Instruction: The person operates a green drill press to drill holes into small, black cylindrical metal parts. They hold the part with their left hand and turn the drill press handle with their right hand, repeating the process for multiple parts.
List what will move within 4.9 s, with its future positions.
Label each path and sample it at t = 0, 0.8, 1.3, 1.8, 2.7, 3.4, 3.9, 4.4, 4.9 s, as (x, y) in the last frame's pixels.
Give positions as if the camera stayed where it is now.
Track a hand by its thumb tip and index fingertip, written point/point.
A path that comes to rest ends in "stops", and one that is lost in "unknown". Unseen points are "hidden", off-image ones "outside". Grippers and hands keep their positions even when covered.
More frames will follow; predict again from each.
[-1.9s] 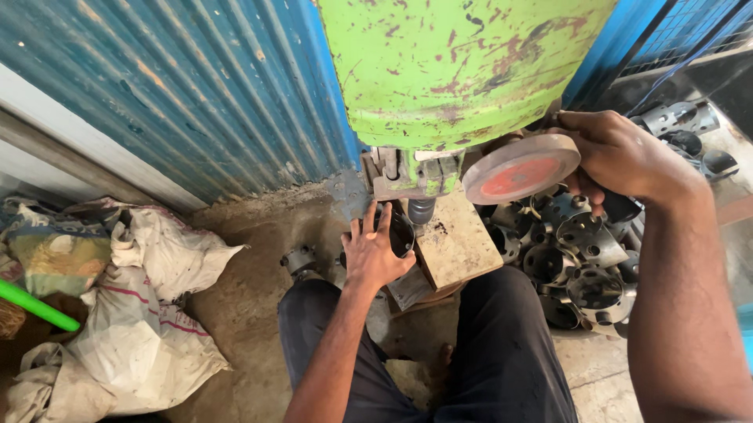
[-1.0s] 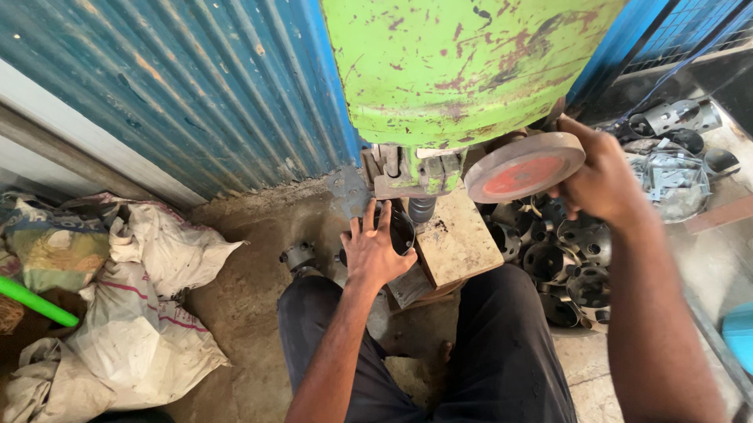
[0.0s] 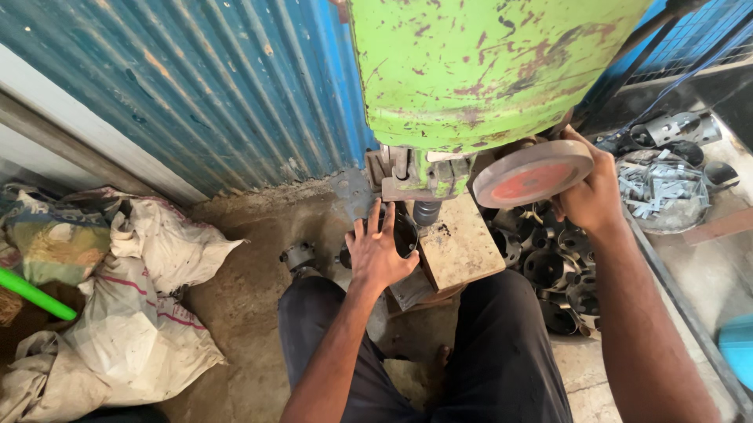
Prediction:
drill press feed handle: (561, 127) (563, 125) (561, 116) (552, 107) (556, 107) (557, 112) (556, 118) stops
right hand: (560, 156)/(540, 138) (558, 159)/(546, 122) (557, 159)/(540, 136) (558, 161)/(535, 131) (559, 152)/(536, 140) (554, 155)/(536, 133) (554, 157)/(537, 126) (550, 164)/(546, 123) (553, 164)/(544, 134)

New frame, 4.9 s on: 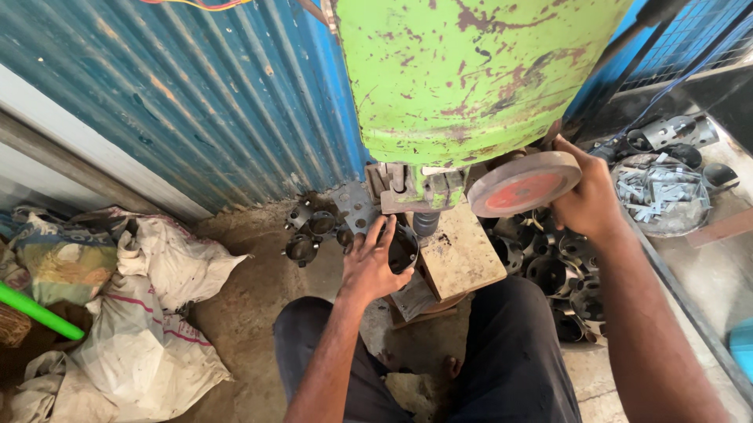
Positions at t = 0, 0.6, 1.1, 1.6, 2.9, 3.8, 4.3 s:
left hand: (408, 271)/(390, 216) (408, 271)/(391, 215) (407, 272)/(393, 217) (407, 273)/(390, 214) (402, 264)/(369, 198) (410, 269)/(374, 214) (409, 271)/(376, 215)
right hand: (548, 175)/(538, 146) (545, 174)/(533, 140) (546, 173)/(537, 130) (544, 172)/(532, 131) (570, 149)/(552, 141) (553, 164)/(542, 126) (553, 174)/(544, 119)

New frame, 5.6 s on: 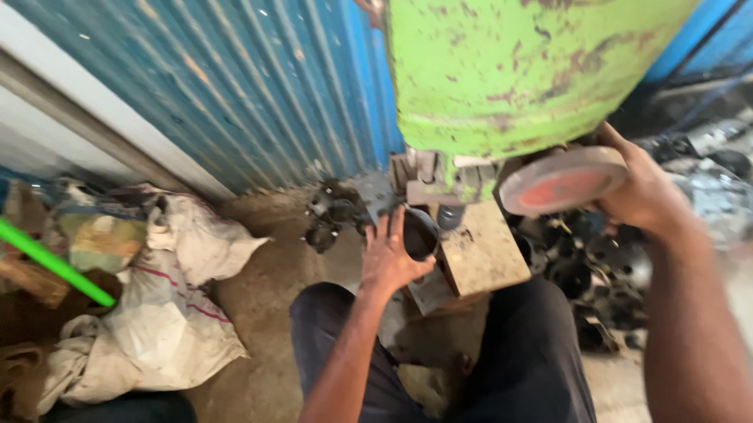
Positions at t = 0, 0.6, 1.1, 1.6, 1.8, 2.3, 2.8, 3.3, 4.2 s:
right hand: (582, 172)/(573, 119) (586, 160)/(576, 115) (570, 167)/(566, 119) (559, 147)/(568, 123) (567, 158)/(574, 136) (575, 170)/(595, 120) (579, 181)/(575, 135) (586, 177)/(574, 140) (585, 175)/(571, 140)

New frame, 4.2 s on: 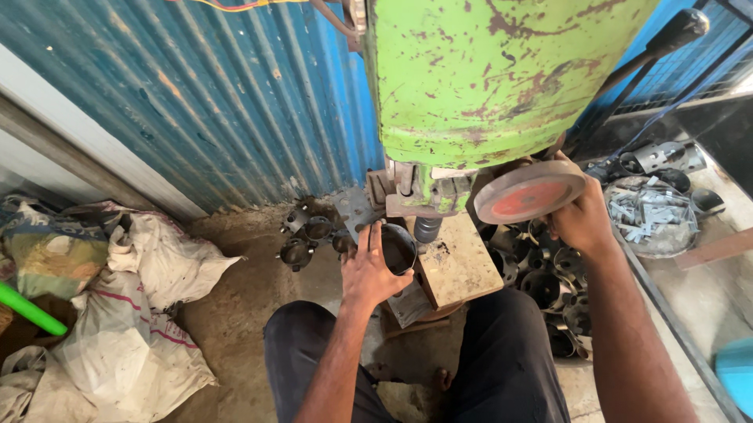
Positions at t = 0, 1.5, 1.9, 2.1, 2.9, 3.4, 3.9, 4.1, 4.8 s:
left hand: (409, 274)/(375, 221) (406, 276)/(379, 219) (407, 276)/(378, 218) (407, 276)/(379, 218) (408, 274)/(379, 216) (406, 274)/(379, 217) (410, 275)/(382, 216) (393, 285)/(393, 220) (374, 281)/(397, 219)
right hand: (551, 187)/(537, 155) (551, 183)/(533, 152) (549, 183)/(539, 143) (548, 182)/(537, 145) (546, 181)/(535, 147) (541, 179)/(531, 165) (580, 161)/(558, 144) (574, 152)/(567, 169) (575, 145)/(581, 174)

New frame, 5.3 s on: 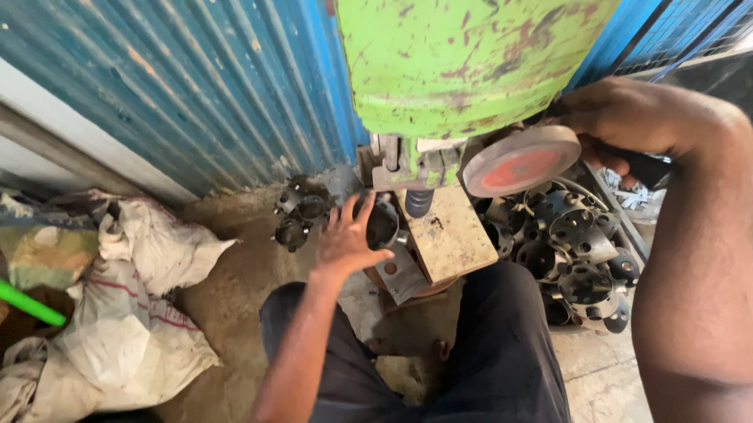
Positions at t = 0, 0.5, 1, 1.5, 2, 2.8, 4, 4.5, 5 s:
drill press feed handle: (552, 113) (550, 111) (550, 108) (548, 111) (548, 114) (547, 112) (548, 105) (546, 99) (545, 100)
left hand: (396, 258)/(372, 189) (406, 248)/(370, 193) stops
right hand: (564, 112)/(560, 137) (572, 125)/(545, 125) (568, 138)/(549, 141) (549, 152)/(533, 115) (549, 145)/(528, 122) (548, 148)/(530, 114) (540, 154)/(554, 105) (538, 167)/(539, 117) (547, 171)/(543, 113)

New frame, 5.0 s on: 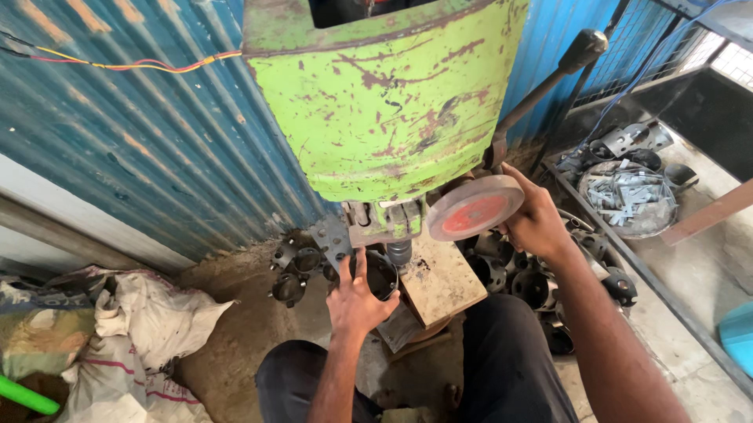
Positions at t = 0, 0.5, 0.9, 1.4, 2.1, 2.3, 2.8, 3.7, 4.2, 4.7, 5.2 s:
drill press feed handle: (498, 149) (498, 151) (495, 152) (497, 161) stops
right hand: (510, 212)/(498, 161) (509, 214)/(498, 162) (504, 213)/(497, 165) (526, 200)/(513, 159) (524, 171)/(518, 151) (522, 199)/(508, 147) (512, 194)/(496, 155) (516, 187)/(488, 173) (515, 191)/(490, 173) (505, 187)/(484, 165) (500, 187)/(482, 165)

